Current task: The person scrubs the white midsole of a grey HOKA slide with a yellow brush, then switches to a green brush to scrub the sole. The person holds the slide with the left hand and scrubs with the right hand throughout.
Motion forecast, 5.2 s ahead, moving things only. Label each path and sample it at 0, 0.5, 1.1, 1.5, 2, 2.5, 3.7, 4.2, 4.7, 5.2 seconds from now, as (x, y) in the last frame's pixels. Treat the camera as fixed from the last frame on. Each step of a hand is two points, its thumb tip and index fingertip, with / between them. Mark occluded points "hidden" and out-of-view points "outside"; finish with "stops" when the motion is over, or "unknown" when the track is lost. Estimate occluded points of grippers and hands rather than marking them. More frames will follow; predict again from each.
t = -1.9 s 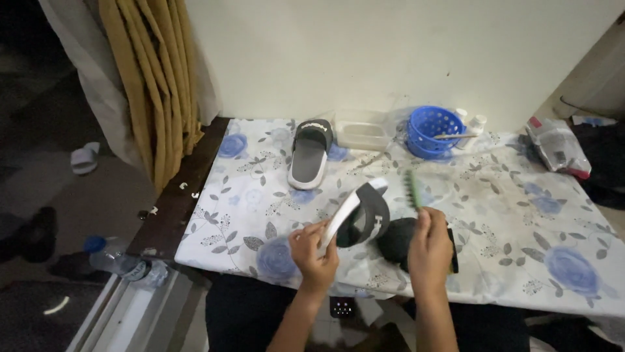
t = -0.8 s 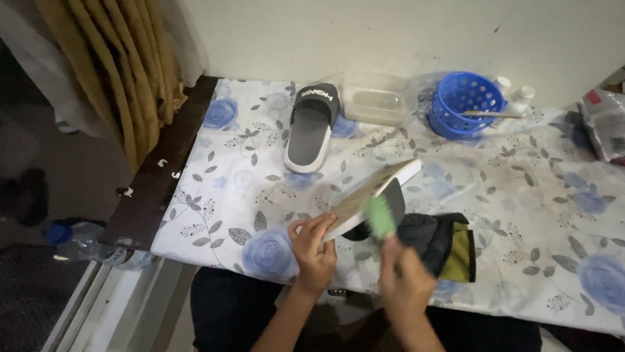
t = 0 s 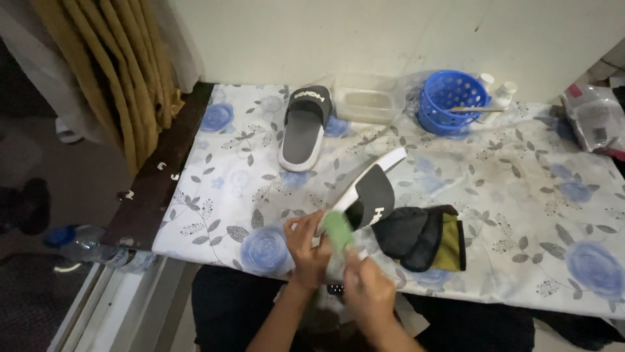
green scrub brush: (341, 238) (353, 229) (339, 246) (345, 244) (380, 212) (358, 238) (355, 240) (368, 232) (356, 244) (378, 225)
left hand: (323, 235)/(324, 216) (336, 234)/(331, 218) (329, 240)/(330, 220) (329, 237)/(334, 226) (336, 239)/(339, 223) (336, 239)/(337, 222) (337, 241)/(327, 234) (346, 225)/(343, 220) (349, 235)/(349, 223) (360, 227)/(347, 220)
right hand: (354, 265)/(358, 272) (359, 254)/(356, 246) (348, 275)/(346, 259) (350, 267)/(355, 261) (379, 242)/(383, 228) (357, 275)/(364, 253) (361, 265)/(360, 254) (372, 256)/(372, 256) (363, 263)/(358, 253) (379, 248)/(380, 237)

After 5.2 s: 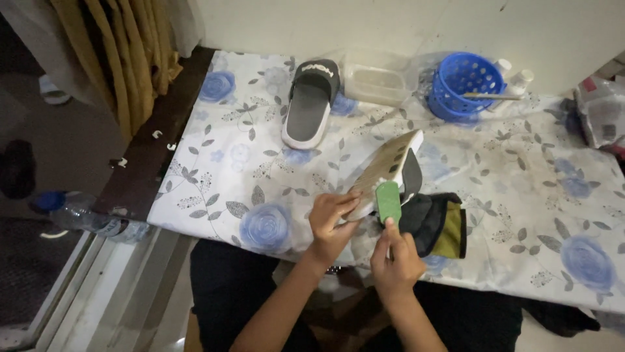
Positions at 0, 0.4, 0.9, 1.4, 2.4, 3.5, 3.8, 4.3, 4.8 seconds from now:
grey HOKA slide with white midsole: (384, 175) (389, 169) (398, 178) (436, 195) (460, 195) (473, 189) (466, 188) (445, 189) (429, 190)
green scrub brush: (389, 208) (398, 206) (418, 214) (453, 219) (486, 211) (450, 222) (457, 225) (467, 211) (466, 196)
left hand: (370, 209)/(358, 201) (362, 204)/(366, 192) (386, 204)/(382, 187) (418, 206)/(427, 204) (440, 213)/(450, 205) (452, 211)/(470, 201) (453, 213)/(459, 203) (422, 203)/(431, 201) (393, 210)/(412, 205)
right hand: (388, 232)/(390, 221) (396, 228)/(399, 218) (417, 235)/(415, 235) (448, 246)/(443, 256) (476, 240)/(484, 229) (443, 254)/(453, 239) (453, 252)/(454, 252) (461, 246)/(460, 233) (464, 227)/(466, 212)

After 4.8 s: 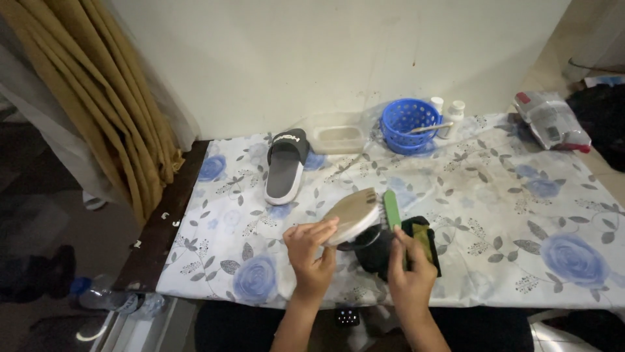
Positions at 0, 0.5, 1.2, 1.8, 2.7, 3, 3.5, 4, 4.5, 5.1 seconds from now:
grey HOKA slide with white midsole: (352, 216) (361, 212) (364, 210) (363, 209) (362, 208) (362, 208) (362, 212) (363, 207) (360, 213) (354, 215)
green scrub brush: (394, 216) (357, 251) (369, 244) (360, 246) (382, 233) (389, 227) (403, 214) (369, 239) (402, 218) (381, 229)
left hand: (329, 238)/(337, 231) (354, 241)/(353, 223) (355, 234)/(355, 221) (359, 237)/(356, 219) (354, 232)/(361, 223) (347, 234)/(359, 226) (353, 230)/(360, 223) (355, 233)/(357, 221) (354, 233)/(358, 228) (343, 236)/(347, 227)
right hand: (398, 242)/(397, 229) (365, 280)/(364, 267) (375, 273)/(373, 265) (369, 273)/(365, 262) (383, 259)/(383, 274) (390, 257)/(389, 270) (405, 243)/(406, 234) (373, 266)/(370, 265) (402, 245)/(403, 234) (383, 259)/(383, 250)

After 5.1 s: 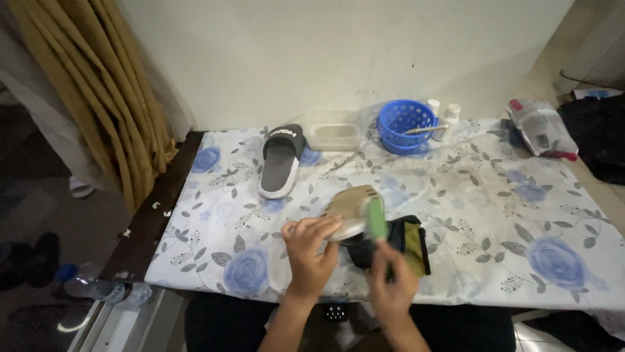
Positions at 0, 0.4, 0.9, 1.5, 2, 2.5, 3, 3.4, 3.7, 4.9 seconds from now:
green scrub brush: (377, 225) (365, 228) (368, 228) (367, 226) (382, 214) (379, 216) (390, 215) (386, 219) (375, 220) (376, 221)
left hand: (339, 230)/(343, 221) (329, 232)/(334, 225) (333, 235)/(343, 227) (337, 232)/(342, 224) (330, 238)/(341, 230) (327, 236)/(339, 229) (322, 237)/(333, 225) (319, 233)/(328, 222) (321, 232)/(328, 221) (324, 236)/(333, 225)
right hand: (377, 254)/(377, 245) (368, 258)/(366, 256) (372, 256)/(372, 245) (370, 256)/(368, 248) (385, 240)/(384, 234) (382, 244)/(382, 232) (399, 238)/(394, 222) (389, 243)/(394, 222) (380, 245)/(378, 234) (376, 251)/(375, 236)

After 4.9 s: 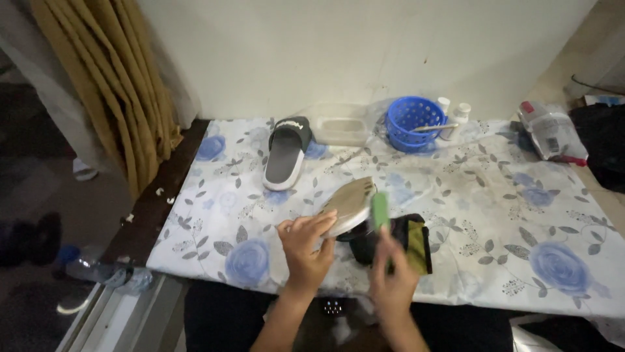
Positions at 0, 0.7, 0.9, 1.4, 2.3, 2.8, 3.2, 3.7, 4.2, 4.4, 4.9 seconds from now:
green scrub brush: (381, 217) (392, 208) (389, 211) (372, 227) (388, 215) (367, 233) (357, 237) (384, 216) (368, 229) (381, 220) (375, 226)
left hand: (329, 231)/(338, 219) (332, 229)/(343, 220) (334, 228)/(344, 218) (337, 226)/(346, 218) (340, 224)/(346, 217) (342, 225)/(345, 215) (343, 226)/(340, 212) (341, 223)/(345, 219) (343, 223)/(343, 215) (338, 226)/(345, 219) (334, 224)/(342, 216)
right hand: (380, 247)/(380, 232) (389, 241)/(392, 225) (391, 241)/(393, 226) (370, 257)/(369, 252) (385, 241)/(390, 229) (366, 260)/(363, 257) (359, 264)/(360, 252) (383, 243)/(385, 231) (366, 257)/(365, 256) (377, 245)/(381, 238) (372, 256)/(374, 251)

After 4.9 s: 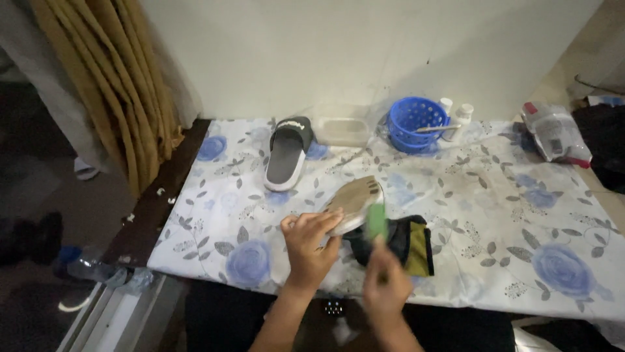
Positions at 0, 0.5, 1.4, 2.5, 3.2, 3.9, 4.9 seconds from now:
green scrub brush: (377, 227) (344, 243) (385, 209) (389, 208) (376, 226) (375, 223) (345, 245)
left hand: (336, 225)/(345, 217) (348, 232)/(342, 216) (329, 228)/(335, 221) (327, 233)/(336, 224) (331, 231)/(341, 221) (329, 229)/(336, 221) (338, 230)/(334, 218)
right hand: (374, 258)/(376, 253) (349, 271)/(349, 255) (384, 238)/(385, 223) (387, 235)/(391, 220) (376, 255)/(380, 241) (375, 250)/(379, 238) (347, 270)/(347, 255)

